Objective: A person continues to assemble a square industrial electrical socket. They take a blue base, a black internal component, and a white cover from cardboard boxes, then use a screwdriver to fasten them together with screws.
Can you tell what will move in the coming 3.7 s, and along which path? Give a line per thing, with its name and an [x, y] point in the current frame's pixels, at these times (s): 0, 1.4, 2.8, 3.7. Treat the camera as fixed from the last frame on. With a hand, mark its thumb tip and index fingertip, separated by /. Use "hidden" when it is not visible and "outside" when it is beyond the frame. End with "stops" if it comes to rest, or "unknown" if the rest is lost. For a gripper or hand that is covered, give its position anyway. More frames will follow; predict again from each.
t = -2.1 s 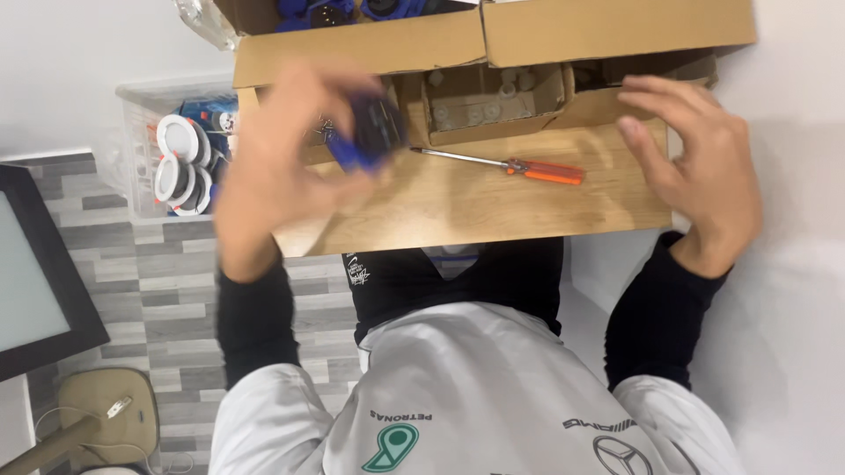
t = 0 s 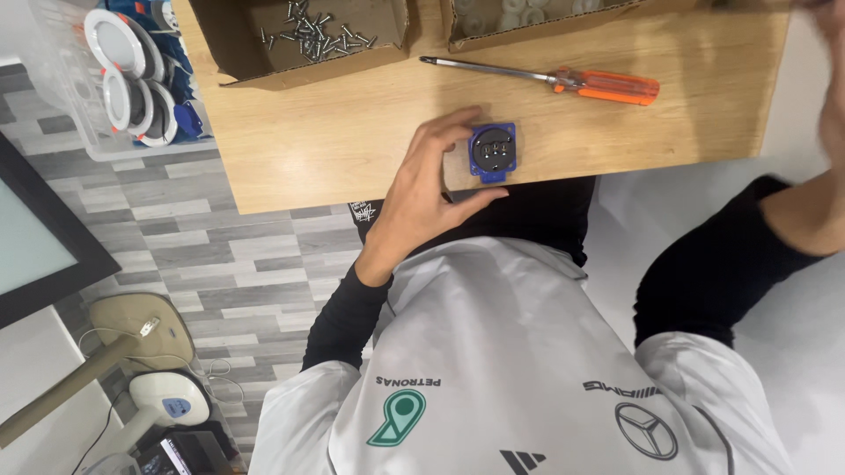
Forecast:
left hand: [507, 196]/[474, 134] [487, 143]/[494, 149] [485, 154]/[496, 155] [485, 157]/[488, 149]
right hand: outside/[799, 2] [521, 158]/[524, 149] [523, 143]/[520, 150] [516, 150]/[517, 150]

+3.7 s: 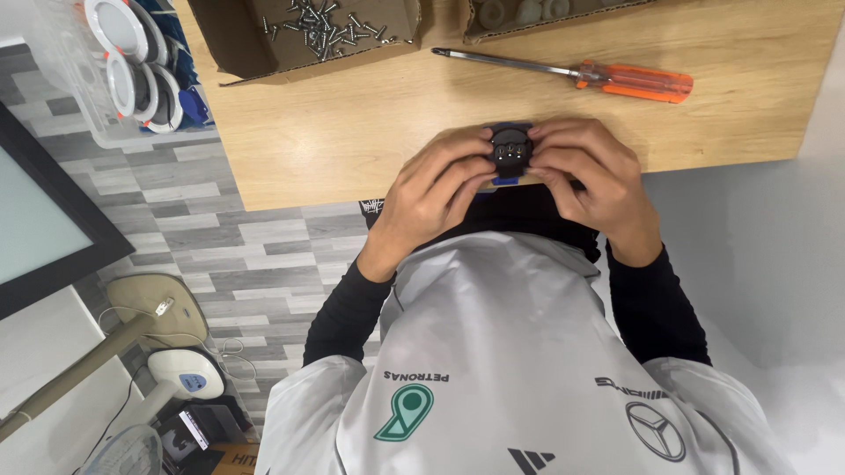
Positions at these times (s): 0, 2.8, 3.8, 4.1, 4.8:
blue square socket with flip lid: [510, 152] [489, 176] [461, 170] [518, 167] [513, 161]
black square gasket: [510, 150] [489, 179] [475, 170] hidden hidden
white socket housing: hidden outside [513, 159] [530, 143] [519, 145]
left hand: [495, 167]/[498, 160] [493, 214]/[458, 143] [473, 207]/[449, 125] [521, 207]/[520, 159] [524, 206]/[519, 162]
right hand: [529, 158]/[529, 158] [757, 42]/[782, 78] [504, 178]/[526, 130] stops

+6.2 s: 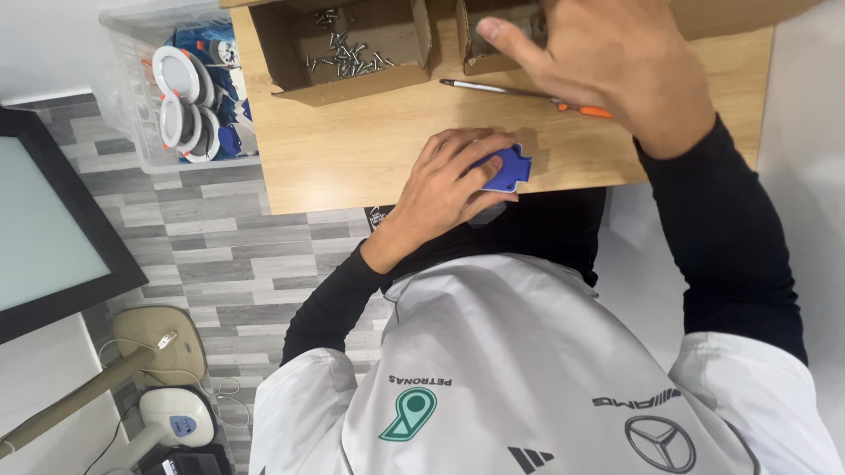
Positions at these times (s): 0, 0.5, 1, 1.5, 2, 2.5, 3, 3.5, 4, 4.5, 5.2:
blue square socket with flip lid: [503, 169] [503, 166] [501, 168] [503, 167] [500, 165] [502, 176] [511, 195] [510, 222] [506, 255] [522, 271] [534, 206]
white socket housing: [502, 186] [502, 183] [496, 185] [505, 177] [495, 162] [504, 157] [513, 168] [510, 222] [506, 258] [522, 267] [534, 206]
small white plastic cable gland: hidden hidden hidden [596, 124] [542, 161] [537, 173] [544, 172] [548, 214] [543, 238] [551, 224] [562, 203]
left hand: [519, 199]/[496, 166] [522, 193]/[502, 162] [518, 196]/[494, 166] [514, 195]/[513, 158] [505, 188]/[513, 155] [510, 195]/[516, 168] [516, 206]/[526, 194] [516, 249]/[521, 209] [511, 285]/[518, 243] [528, 296]/[536, 268] [547, 235]/[550, 194]

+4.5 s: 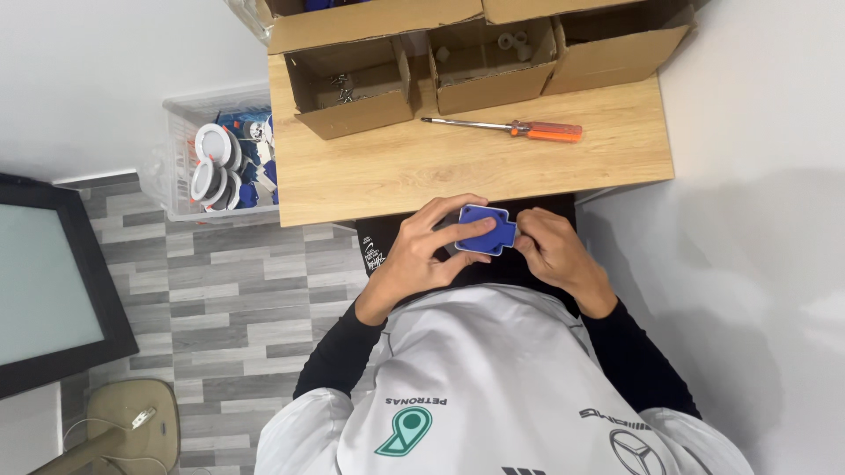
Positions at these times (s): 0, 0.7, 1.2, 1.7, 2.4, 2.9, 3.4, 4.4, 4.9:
blue square socket with flip lid: [485, 231] [495, 168] [485, 141] [478, 142] [471, 139] [475, 140] [478, 141] [465, 163] [465, 154]
white socket housing: [485, 227] [493, 172] [483, 151] [477, 148] [471, 147] [477, 148] [483, 129] [467, 143] [456, 148]
small white plastic cable gland: [513, 216] [519, 196] [509, 179] [505, 175] [500, 163] [505, 169] [513, 171] hidden hidden
orange-handled screwdriver: [515, 128] [515, 128] [515, 128] [515, 128] [515, 128] [515, 128] [515, 128] [515, 128] [533, 135]
left hand: [493, 256]/[494, 223] [503, 205]/[500, 168] [490, 186]/[485, 144] [486, 186]/[481, 146] [482, 181]/[473, 139] [487, 184]/[477, 141] [487, 169]/[485, 149] [468, 181]/[487, 189] [479, 180]/[473, 154]
right hand: [516, 239]/[518, 245] [517, 201]/[521, 203] [511, 178]/[505, 175] [504, 176]/[501, 173] [505, 160]/[496, 167] [509, 166]/[503, 172] [516, 174]/[516, 168] [521, 148]/[516, 176] [544, 142]/[563, 129]

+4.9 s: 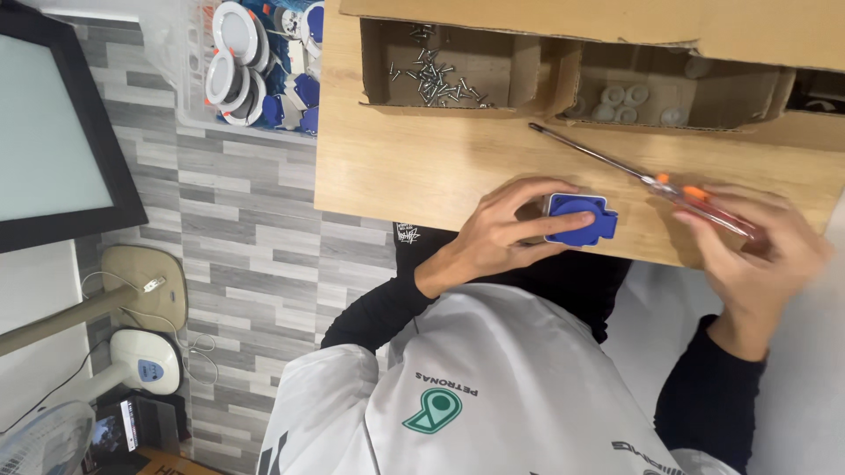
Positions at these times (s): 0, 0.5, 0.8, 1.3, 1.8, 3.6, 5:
blue square socket with flip lid: [580, 220] [573, 204] [571, 201] [572, 202] [560, 232] [577, 223] [586, 227]
white socket housing: [568, 202] [546, 192] [542, 190] [544, 193] [529, 228] [560, 243] [555, 242]
orange-handled screwdriver: [663, 186] [644, 104] [545, 70] [585, 76] [791, 210] [797, 276] [692, 256]
small silver screw: hidden hidden hidden [438, 35] [532, 143] [591, 233] [629, 247]
left hand: [577, 237]/[588, 217] [569, 227]/[583, 201] [566, 221]/[584, 199] [575, 228]/[585, 197] [469, 205]/[468, 166] [590, 261]/[599, 225] [583, 250]/[603, 226]
right hand: [673, 201]/[709, 199] [699, 153]/[751, 132] [567, 97]/[589, 87] [626, 103]/[669, 75] outside/[820, 233] outside [679, 292]/[817, 238]

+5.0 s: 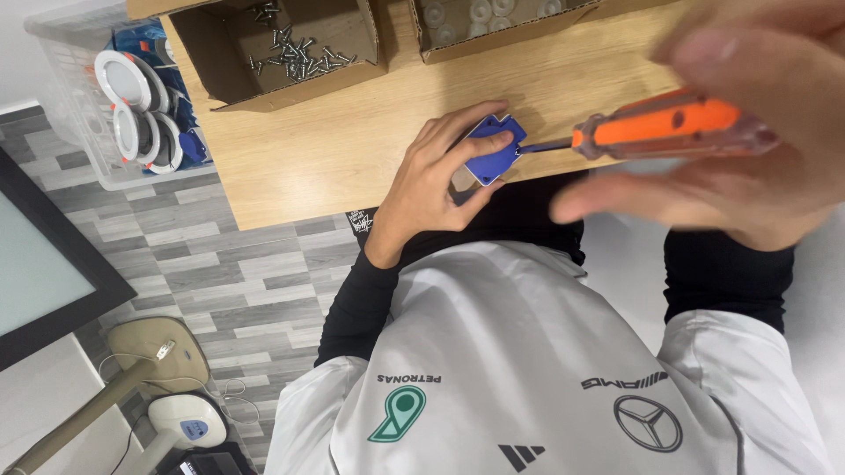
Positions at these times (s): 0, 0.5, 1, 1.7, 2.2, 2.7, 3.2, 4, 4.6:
orange-handled screwdriver: [588, 139] [577, 145] [576, 155] [580, 152] [566, 165] [573, 163] [571, 163] [582, 161] [585, 179]
small silver screw: [516, 152] [517, 152] [523, 153] [527, 153] [524, 151] [528, 151] [530, 149] [534, 147] [542, 141]
right hand: [584, 181]/[687, 68] [582, 170]/[609, 76] [576, 197]/[631, 82] [528, 212]/[623, 96] [591, 202]/[562, 159] [577, 197]/[596, 136] [577, 210]/[618, 115] [641, 195]/[609, 174] [586, 217]/[598, 150]

